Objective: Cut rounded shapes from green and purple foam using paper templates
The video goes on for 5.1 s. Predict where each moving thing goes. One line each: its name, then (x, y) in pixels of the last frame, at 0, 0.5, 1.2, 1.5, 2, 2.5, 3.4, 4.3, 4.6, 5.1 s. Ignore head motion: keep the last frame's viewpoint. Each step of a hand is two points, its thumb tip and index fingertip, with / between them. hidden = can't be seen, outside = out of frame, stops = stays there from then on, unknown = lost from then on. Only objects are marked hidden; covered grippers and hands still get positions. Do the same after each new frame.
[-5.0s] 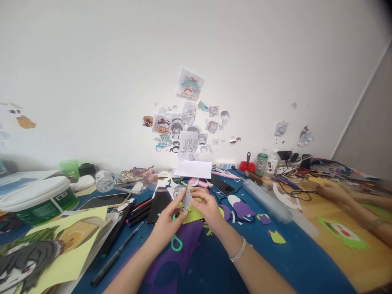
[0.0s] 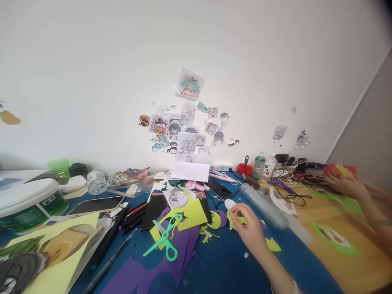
large rounded green foam cutout: (236, 220) (236, 220) (233, 214) (234, 215) (231, 215) (232, 211) (197, 236) (202, 247) (203, 247) (199, 234)
green foam crescent cutout: (215, 220) (215, 220) (215, 220) (215, 220) (215, 220) (215, 220) (215, 220) (203, 239) (203, 240) (202, 229)
green foam sheet: (192, 214) (192, 214) (192, 214) (196, 210) (187, 207) (190, 209) stops
mint green scissors: (164, 238) (164, 238) (164, 238) (166, 230) (156, 235) (160, 237) stops
right hand: (234, 212)/(232, 214) (234, 216)/(231, 218) (233, 225)/(235, 214) (241, 219)/(235, 216) (240, 219)/(233, 213) (238, 212)/(233, 201) (223, 212)/(224, 209) (198, 230)/(196, 230) (195, 230)/(195, 231) (207, 223)/(204, 219)

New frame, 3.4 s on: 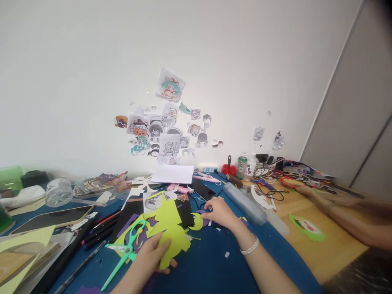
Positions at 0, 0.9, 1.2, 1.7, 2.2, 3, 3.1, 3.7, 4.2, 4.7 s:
large rounded green foam cutout: (173, 243) (177, 255) (179, 255) (175, 240) (174, 241) (172, 247) (171, 248) (171, 250) (173, 240) (173, 238)
green foam crescent cutout: (197, 221) (179, 245) (179, 247) (178, 234) (177, 233) (174, 238) (173, 240) (173, 239) (175, 233) (176, 232)
left hand: (177, 236)/(176, 236) (175, 233)/(182, 242) (174, 233)/(183, 243) (172, 231)/(177, 235) (171, 230)/(175, 236) (172, 232)/(177, 242) (173, 233)/(174, 247) (169, 231)/(168, 243) (175, 234)/(169, 243) (174, 232)/(168, 241)
right hand: (204, 215)/(205, 211) (174, 237)/(172, 237) (171, 237)/(171, 238) (185, 227)/(182, 223) (178, 236)/(178, 224) (178, 236)/(175, 227) (177, 239)/(174, 230) (177, 236)/(176, 229) (224, 222)/(224, 217) (248, 235)/(254, 235)

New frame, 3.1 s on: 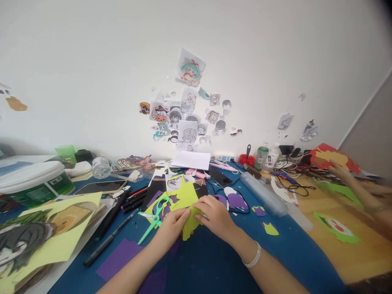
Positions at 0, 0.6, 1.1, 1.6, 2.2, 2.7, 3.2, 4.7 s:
large rounded green foam cutout: (191, 221) (191, 223) (192, 215) (192, 213) (193, 214) (196, 217) (196, 217) (194, 212)
small green foam piece with purple backing: (270, 229) (270, 229) (270, 227) (270, 225) (258, 223) (199, 235) (202, 236) (201, 228)
left hand: (193, 209)/(193, 221) (189, 208)/(188, 218) (195, 210)/(189, 217) (193, 209)/(188, 215) (192, 209)/(188, 215) (194, 210)/(193, 216) (194, 211)/(193, 217) (197, 224)/(194, 211)
right hand: (196, 215)/(193, 208) (196, 213)/(195, 207) (241, 206)/(241, 202) (264, 222)/(270, 223) (254, 222)/(257, 218) (199, 232)/(208, 208) (201, 232)/(208, 211) (243, 211)/(241, 209)

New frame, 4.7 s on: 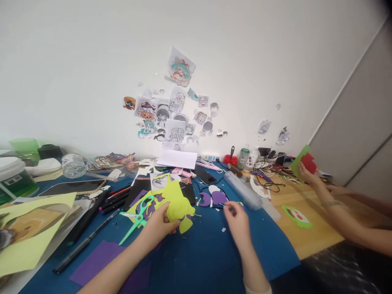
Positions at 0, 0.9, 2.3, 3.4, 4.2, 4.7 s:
large rounded green foam cutout: (179, 210) (181, 212) (187, 217) (188, 216) (185, 211) (183, 211)
green foam crescent cutout: (180, 206) (182, 207) (189, 211) (189, 209) (186, 205) (184, 206)
small green foam piece with purple backing: (186, 225) (186, 228) (202, 227) (227, 216) stops
small purple foam piece with green backing: hidden (236, 209) (211, 231) (191, 232) (193, 224) (245, 222)
left hand: (182, 221)/(179, 209) (183, 223)/(182, 212) (187, 220)/(186, 219) (186, 211)/(186, 211) (185, 211)/(184, 208) (184, 211)/(181, 208)
right hand: (224, 207)/(224, 205) (240, 213)/(239, 210) (215, 230)/(211, 227) (196, 231)/(195, 203) (195, 221)/(201, 205) (249, 218)/(252, 213)

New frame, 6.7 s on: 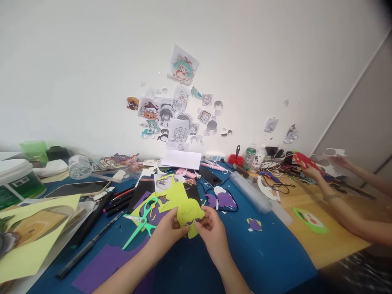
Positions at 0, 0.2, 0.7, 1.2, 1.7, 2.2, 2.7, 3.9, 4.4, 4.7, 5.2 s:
large rounded green foam cutout: (189, 213) (190, 213) (191, 212) (189, 213) (200, 224) (236, 226) (221, 233) stops
green foam crescent cutout: (190, 207) (189, 208) (189, 208) (189, 209) (196, 219) (234, 221) (219, 224) stops
small green foam piece with purple backing: (194, 230) (192, 231) (251, 217) (242, 210) stops
large rounded purple foam cutout: (225, 200) (225, 200) (225, 200) (225, 200) (225, 200) (225, 200) (224, 199) (223, 195) (224, 196) (225, 194) (225, 188)
left hand: (194, 227)/(192, 211) (192, 220)/(190, 211) (187, 215)/(185, 214) (188, 215)/(185, 215) (195, 224)/(195, 226) (195, 228)/(194, 228) (193, 228)/(194, 229) (192, 226)/(192, 227) (191, 225)/(191, 226) stops
right hand: (196, 223)/(200, 209) (195, 224)/(200, 208) (253, 213)/(257, 209) (249, 206)/(243, 207) (207, 220)/(206, 219) (245, 220)/(246, 226) (223, 209)/(224, 203) (222, 198)/(220, 188) (222, 200)/(222, 188) (227, 190)/(222, 186) (231, 186)/(222, 178)

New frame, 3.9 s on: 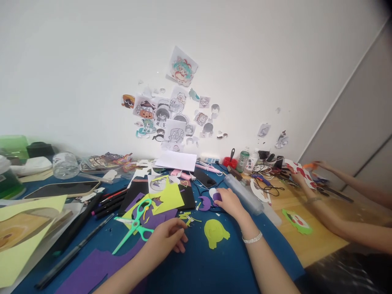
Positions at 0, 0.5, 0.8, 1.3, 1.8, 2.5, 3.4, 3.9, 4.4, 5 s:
large rounded purple foam cutout: (217, 198) (218, 198) (219, 196) (220, 190) (218, 191) (189, 224) (182, 225) (183, 232) (182, 219) (181, 220)
purple foam crescent cutout: (205, 203) (205, 203) (205, 203) (205, 203) (205, 203) (205, 203) (195, 212) (187, 218) (184, 210) (184, 211)
left hand: (187, 229)/(187, 230) (186, 228)/(185, 229) (187, 226)/(184, 228) (187, 226)/(184, 227) (185, 225)/(184, 227) (189, 219)/(187, 223) (181, 213)/(183, 217) (187, 217)/(189, 223) (181, 212)/(186, 216) (180, 212)/(183, 220)
right hand: (216, 201)/(215, 191) (217, 203)/(216, 191) (221, 192)/(217, 189) (226, 188)/(217, 181) (223, 190)/(214, 186) (189, 207)/(183, 206) (189, 212)/(187, 213) (182, 222)/(180, 217) (188, 213)/(185, 204) (187, 216)/(185, 204)

